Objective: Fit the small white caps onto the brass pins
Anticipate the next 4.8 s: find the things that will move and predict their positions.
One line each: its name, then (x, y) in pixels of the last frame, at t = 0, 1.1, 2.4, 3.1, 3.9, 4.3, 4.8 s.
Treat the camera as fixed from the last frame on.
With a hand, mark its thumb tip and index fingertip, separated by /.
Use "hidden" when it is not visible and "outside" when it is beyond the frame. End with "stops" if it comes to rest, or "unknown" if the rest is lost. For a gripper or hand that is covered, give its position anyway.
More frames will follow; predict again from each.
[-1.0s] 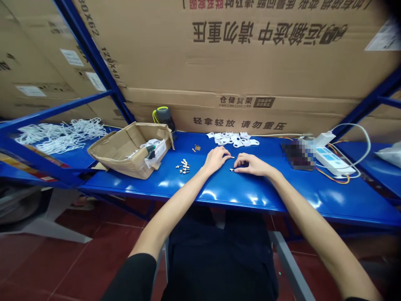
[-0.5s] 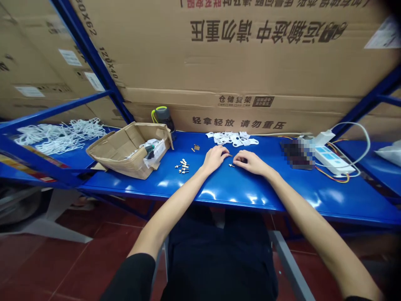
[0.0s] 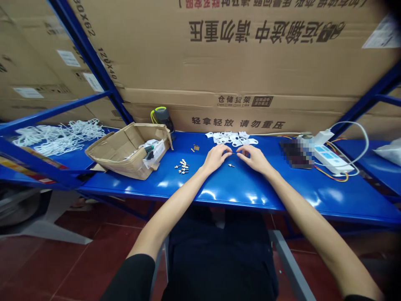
brass pin: (233, 153) (233, 151) (235, 153) (236, 153) (234, 156) (234, 156) (233, 162)
small white cap: hidden (252, 159) (239, 155) (238, 154) (236, 156) (235, 156) (231, 162)
right hand: (238, 155)/(237, 154) (251, 159)/(250, 159) (239, 156)/(239, 155) (238, 154)/(238, 154) (236, 154)/(236, 156) (237, 156)/(237, 158) (233, 162)/(233, 163)

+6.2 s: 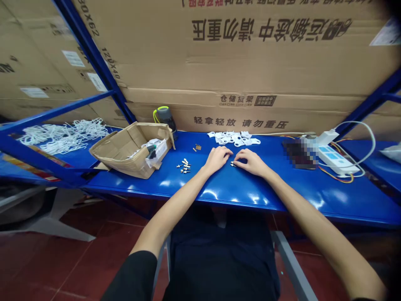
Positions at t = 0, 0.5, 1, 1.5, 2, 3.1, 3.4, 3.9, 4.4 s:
brass pin: hidden hidden hidden hidden (220, 153) (222, 155) (228, 156) (235, 153) (236, 151)
small white cap: hidden hidden hidden hidden hidden (254, 158) (251, 152) (238, 153) (239, 151)
left hand: (229, 154)/(233, 155) (228, 155)/(221, 145) (226, 153)/(217, 146) (227, 151)/(229, 147) (217, 153)/(219, 152) (220, 154)/(221, 155) (226, 154)/(226, 154) (234, 152)/(234, 151) (235, 153)/(235, 152)
right hand: (233, 162)/(234, 164) (236, 157)/(236, 159) (238, 155)/(237, 157) (240, 154)/(239, 156) (262, 150)/(258, 151) (257, 157)/(256, 158) (251, 152)/(251, 154) (238, 154)/(241, 156) (239, 154)/(241, 155)

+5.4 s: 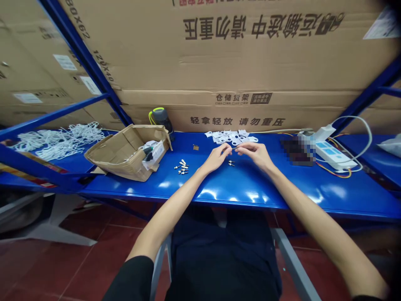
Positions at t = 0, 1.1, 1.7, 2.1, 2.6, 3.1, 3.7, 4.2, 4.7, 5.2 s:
brass pin: (233, 150) (234, 148) (234, 148) (234, 151) (234, 153) (233, 159) stops
small white cap: (235, 150) (236, 148) (236, 148) (235, 151) (235, 153) (231, 159) stops
left hand: (232, 148)/(233, 154) (233, 148)/(234, 152) (232, 148)/(233, 153) (234, 150)/(234, 155) (233, 152)/(234, 155) (226, 151)/(227, 154) (220, 152)/(217, 147) (220, 156)/(225, 150) (213, 152)/(219, 147) (217, 150)/(218, 152)
right hand: (238, 149)/(237, 148) (237, 149)/(238, 147) (238, 150)/(237, 148) (236, 152)/(234, 151) (236, 153)/(234, 153) (235, 158)/(234, 160) (234, 157)/(233, 159) (235, 156)/(234, 158) (250, 149)/(244, 147) (254, 156)/(252, 154)

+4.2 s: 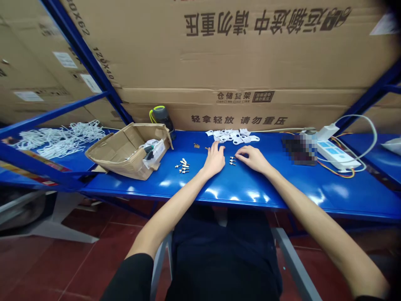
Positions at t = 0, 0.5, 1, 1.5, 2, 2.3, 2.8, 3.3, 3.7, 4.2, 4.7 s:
brass pin: hidden (218, 148) (221, 150) (227, 148) (234, 149) stops
small white cap: hidden hidden (254, 155) (252, 155) (243, 150) (239, 151) stops
left hand: (221, 155)/(226, 149) (214, 151)/(220, 146) (218, 149)/(219, 151) (225, 147)/(225, 149) (232, 148)/(232, 150) (233, 149)/(234, 151) (237, 153)/(237, 152) (234, 150)/(234, 151) stops
right hand: (236, 155)/(235, 157) (252, 148)/(245, 146) (255, 155)/(253, 153) (253, 156)/(253, 156) (244, 151)/(243, 150) (240, 152)/(238, 149) (240, 150)/(238, 150) (240, 151)/(239, 150) (239, 152)/(237, 151) stops

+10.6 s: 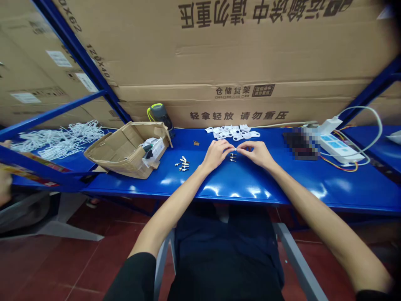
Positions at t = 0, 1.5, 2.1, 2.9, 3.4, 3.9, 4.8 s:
left hand: (234, 149)/(234, 150) (226, 150)/(227, 143) (226, 150)/(227, 144) unknown

